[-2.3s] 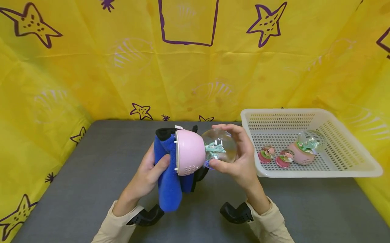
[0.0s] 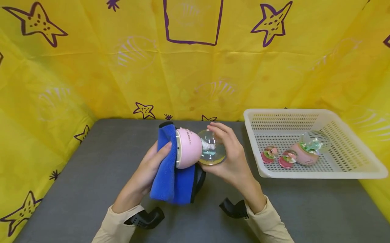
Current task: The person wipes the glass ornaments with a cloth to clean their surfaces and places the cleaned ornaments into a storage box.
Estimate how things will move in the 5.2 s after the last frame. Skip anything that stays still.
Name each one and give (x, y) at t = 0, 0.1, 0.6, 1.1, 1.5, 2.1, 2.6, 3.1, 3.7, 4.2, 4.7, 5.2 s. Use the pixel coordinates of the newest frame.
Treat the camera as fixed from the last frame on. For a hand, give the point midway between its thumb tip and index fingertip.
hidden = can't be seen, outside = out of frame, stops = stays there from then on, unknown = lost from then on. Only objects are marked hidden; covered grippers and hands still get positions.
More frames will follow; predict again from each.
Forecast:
blue cloth with black trim: (169, 170) (169, 168) (166, 162) (174, 166) (171, 156) (171, 160) (168, 156) (170, 157) (171, 158) (169, 160) (171, 162) (175, 165)
large snow globe with pink base: (200, 147) (201, 148) (199, 150) (209, 141) (220, 136) (206, 149) (233, 142) (270, 135) (283, 135) (278, 130) (272, 133) (268, 137)
left hand: (171, 141) (169, 141) (166, 139) (170, 142) (162, 139) (170, 143) (166, 140) (170, 142) (171, 142) (171, 142) (175, 145) (179, 149)
right hand: (202, 146) (201, 148) (201, 152) (209, 145) (219, 141) (205, 151) (233, 144) (274, 134) (286, 134) (280, 129) (273, 133) (266, 137)

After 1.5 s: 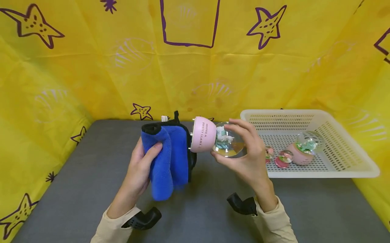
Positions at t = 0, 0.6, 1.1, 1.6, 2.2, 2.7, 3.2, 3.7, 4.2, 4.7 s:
blue cloth with black trim: (169, 157) (169, 161) (166, 157) (168, 158) (168, 159) (167, 161) (169, 163) (172, 166) (184, 175) (199, 197)
large snow globe with pink base: (217, 137) (203, 149) (230, 142) (266, 135) (278, 135) (274, 131) (269, 133) (264, 137) stops
left hand: (160, 140) (168, 144) (164, 141) (168, 143) (169, 143) (169, 143) (172, 146) (177, 150) (191, 167) (211, 203)
right hand: (216, 141) (202, 152) (230, 145) (270, 134) (282, 135) (276, 129) (269, 133) (262, 137) (262, 134) (255, 133)

